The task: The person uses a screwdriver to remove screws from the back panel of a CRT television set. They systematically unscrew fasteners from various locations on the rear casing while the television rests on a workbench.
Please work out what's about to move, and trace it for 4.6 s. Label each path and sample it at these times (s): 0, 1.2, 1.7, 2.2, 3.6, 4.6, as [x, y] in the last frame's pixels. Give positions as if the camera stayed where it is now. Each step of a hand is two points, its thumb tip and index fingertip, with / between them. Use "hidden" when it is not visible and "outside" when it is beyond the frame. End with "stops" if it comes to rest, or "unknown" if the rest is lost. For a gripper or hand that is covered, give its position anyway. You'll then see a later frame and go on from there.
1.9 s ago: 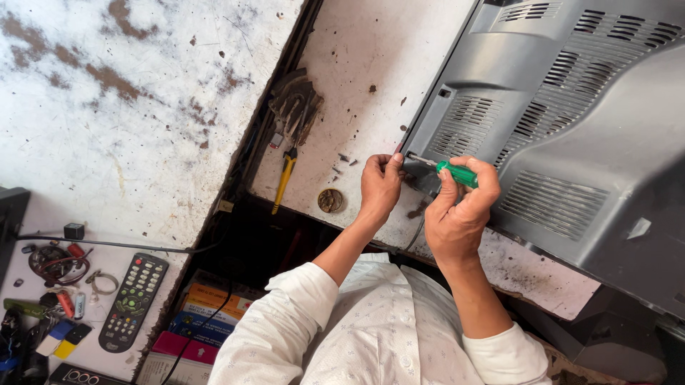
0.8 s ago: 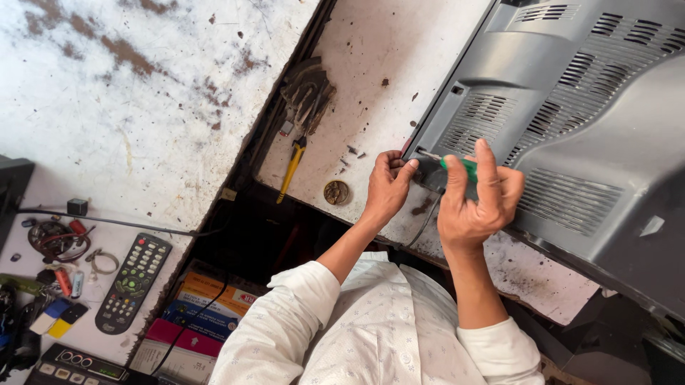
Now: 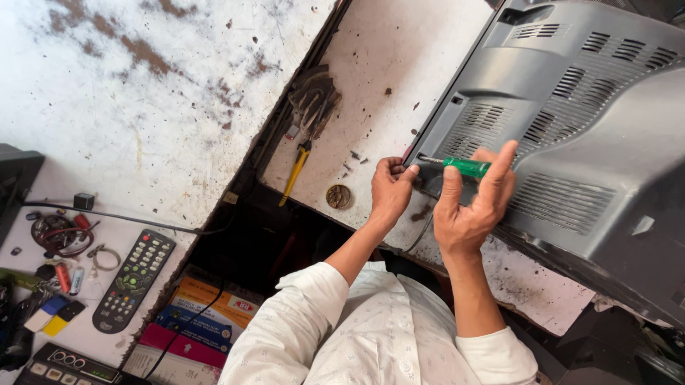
green-handled screwdriver: [454, 165] [455, 168] [452, 169] [450, 162] [464, 179] [449, 166]
left hand: [415, 165]/[400, 159] [408, 164]/[397, 159] [411, 160]/[398, 155] [413, 161]/[400, 156] [397, 161]/[390, 153] [408, 162]/[401, 154]
right hand: [457, 168]/[494, 147] [453, 160]/[471, 178] [457, 149]/[481, 173] [458, 145]/[475, 160] [453, 147]/[468, 171] [466, 141]/[484, 173]

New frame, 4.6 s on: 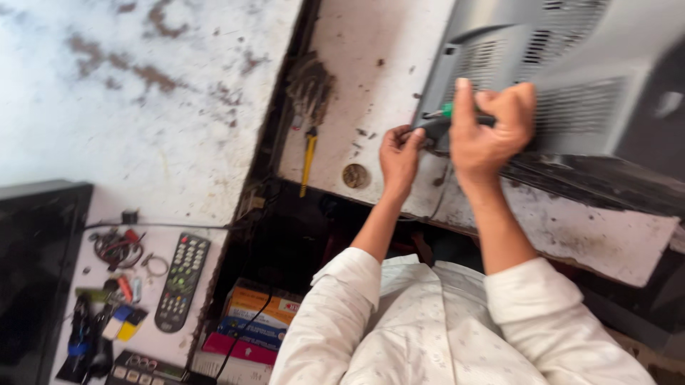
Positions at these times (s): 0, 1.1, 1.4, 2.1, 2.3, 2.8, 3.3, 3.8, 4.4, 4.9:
left hand: [419, 131]/[412, 126] [437, 182]/[435, 171] [447, 184]/[447, 176] [411, 154]/[406, 152] [416, 141]/[404, 128] [420, 131]/[409, 126] [422, 130]/[412, 128] [422, 130]/[413, 128] [422, 131]/[415, 126] [418, 154]/[415, 115]
right hand: [460, 81]/[485, 106] [446, 98]/[457, 96] [454, 98]/[464, 101] [466, 76]/[489, 99] [460, 88]/[481, 94] [464, 85]/[477, 102] [464, 94]/[476, 112] [453, 101]/[469, 108] [465, 89]/[479, 114] [464, 87]/[478, 108]

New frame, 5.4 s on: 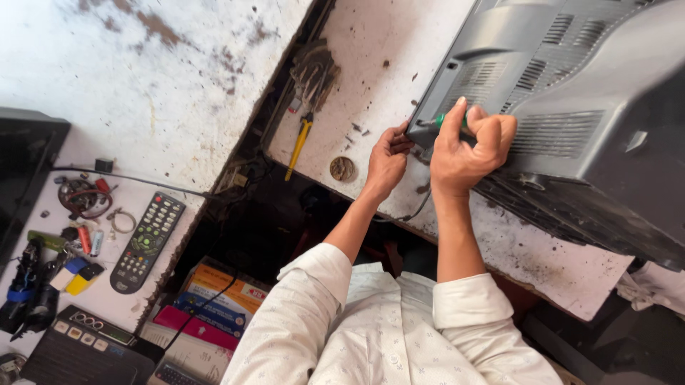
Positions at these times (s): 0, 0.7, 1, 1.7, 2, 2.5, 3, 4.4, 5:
green-handled screwdriver: [442, 120] [457, 127] [470, 173] [665, 345] outside outside outside outside outside
left hand: [403, 158]/[410, 123] [350, 148]/[345, 145] [362, 152]/[356, 152] [517, 273]/[522, 272] [568, 298]/[573, 297] [673, 319]/[678, 315] outside outside outside
right hand: [462, 98]/[469, 124] [449, 127]/[490, 107] [469, 182]/[506, 162] [669, 354]/outside outside outside outside outside outside

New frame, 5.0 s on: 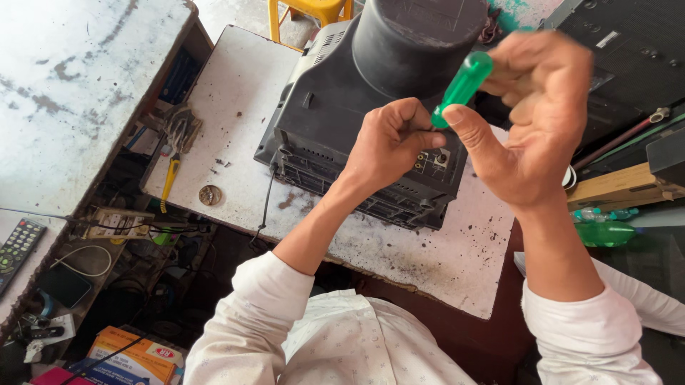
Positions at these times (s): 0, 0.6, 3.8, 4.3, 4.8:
green-handled screwdriver: [454, 98] [457, 108] hidden [467, 132] [458, 131]
left hand: [441, 139]/[432, 136] [438, 133]/[442, 138] [216, 161]/[214, 159] [217, 150]/[219, 157] [229, 161]/[224, 160]
right hand: [450, 115]/[513, 61] [478, 88]/[484, 48] unknown

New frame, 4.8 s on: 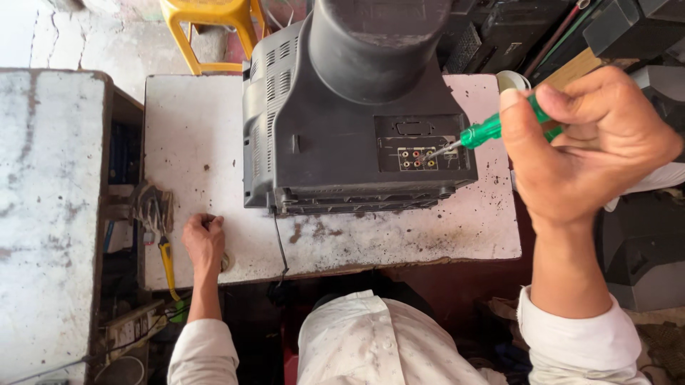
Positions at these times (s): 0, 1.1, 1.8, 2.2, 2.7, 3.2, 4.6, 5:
green-handled screwdriver: [487, 132] [666, 265] [659, 194] [647, 97] [625, 25] [491, 25] [469, 35] [468, 38]
left hand: [219, 218]/[212, 219] [527, 257]/[530, 254] [571, 196]/[572, 193] [566, 139]/[566, 135] [556, 102]/[546, 101] [505, 123]/[503, 115] [505, 127]/[498, 123] [499, 127]/[506, 125]
right hand: [510, 106]/[542, 106] outside outside [649, 98]/[680, 64] [621, 26]/outside [490, 27]/[496, 5] [466, 25]/[461, 8] [466, 25]/[466, 12]

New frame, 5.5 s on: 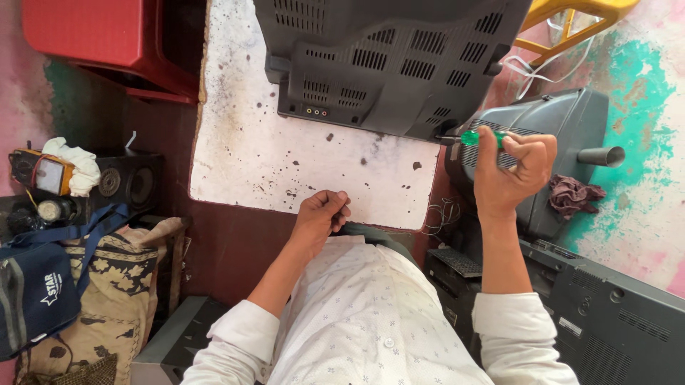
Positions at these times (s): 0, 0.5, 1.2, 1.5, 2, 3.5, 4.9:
left hand: [344, 193]/[345, 204] [355, 188]/[352, 201] [356, 189]/[355, 201] [352, 190]/[351, 203] [348, 193]/[348, 206] [348, 195]/[351, 202] [359, 198]/[363, 196]

